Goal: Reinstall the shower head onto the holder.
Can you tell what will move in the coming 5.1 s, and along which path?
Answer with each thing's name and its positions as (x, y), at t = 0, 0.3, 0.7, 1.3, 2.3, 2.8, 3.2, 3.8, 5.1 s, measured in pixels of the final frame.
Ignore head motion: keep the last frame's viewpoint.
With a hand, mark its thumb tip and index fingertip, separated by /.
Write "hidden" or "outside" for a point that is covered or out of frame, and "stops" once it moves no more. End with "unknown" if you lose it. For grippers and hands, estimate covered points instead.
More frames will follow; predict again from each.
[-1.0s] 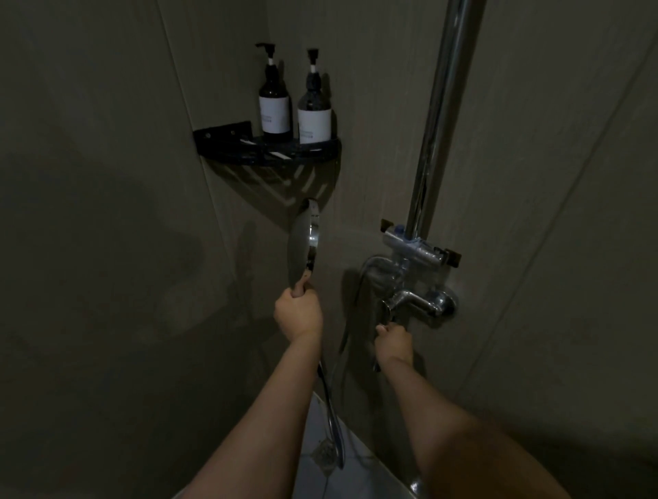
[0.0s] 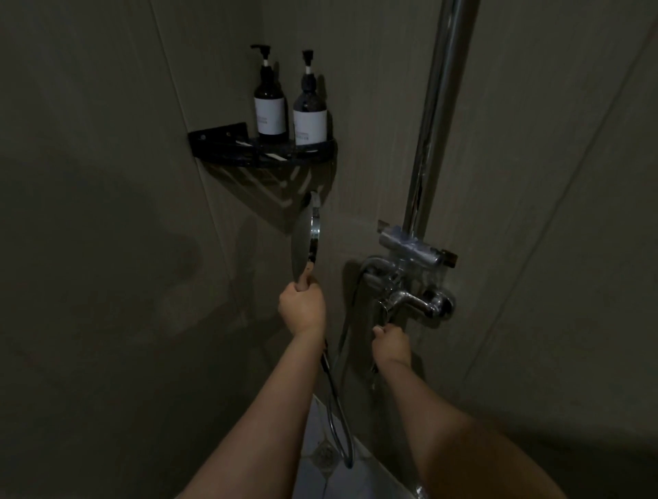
chrome handheld shower head with hose: (308, 239) (310, 243) (314, 251) (303, 254) (291, 251) (297, 251) (285, 252) (303, 232) (335, 217)
left hand: (309, 282)/(315, 289) (311, 284)/(318, 294) (307, 292)/(313, 301) (297, 294)/(300, 303) (288, 295)/(292, 301) (293, 293)/(298, 301) (279, 296)/(287, 308) (303, 273)/(310, 282) (335, 250)/(342, 260)
right hand: (379, 331)/(379, 335) (378, 330)/(380, 334) (378, 330)/(380, 337) (346, 311)/(320, 328) (359, 293)/(342, 299) (353, 317)/(350, 321) (358, 331)/(353, 328) (298, 325)/(294, 324) (314, 328)/(318, 327)

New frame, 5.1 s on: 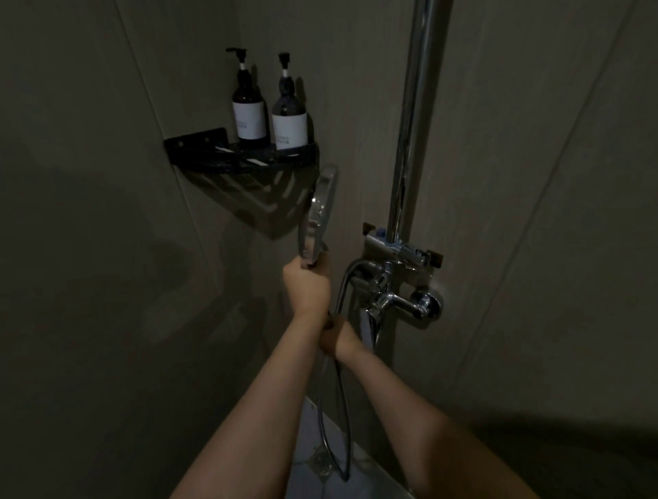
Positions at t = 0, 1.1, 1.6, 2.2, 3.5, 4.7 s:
chrome handheld shower head with hose: (318, 222) (348, 238) (412, 226) (489, 183) (458, 145) (467, 152)
left hand: (319, 256)/(326, 265) (351, 269)/(347, 254) (407, 260)/(405, 240) (410, 265)/(421, 266) (418, 283)/(417, 277) (416, 278)/(420, 283)
right hand: (302, 335)/(305, 335) (318, 315)/(315, 297) (371, 301)/(369, 284) (437, 252)/(446, 246) (417, 226)/(426, 226) (424, 234)/(426, 233)

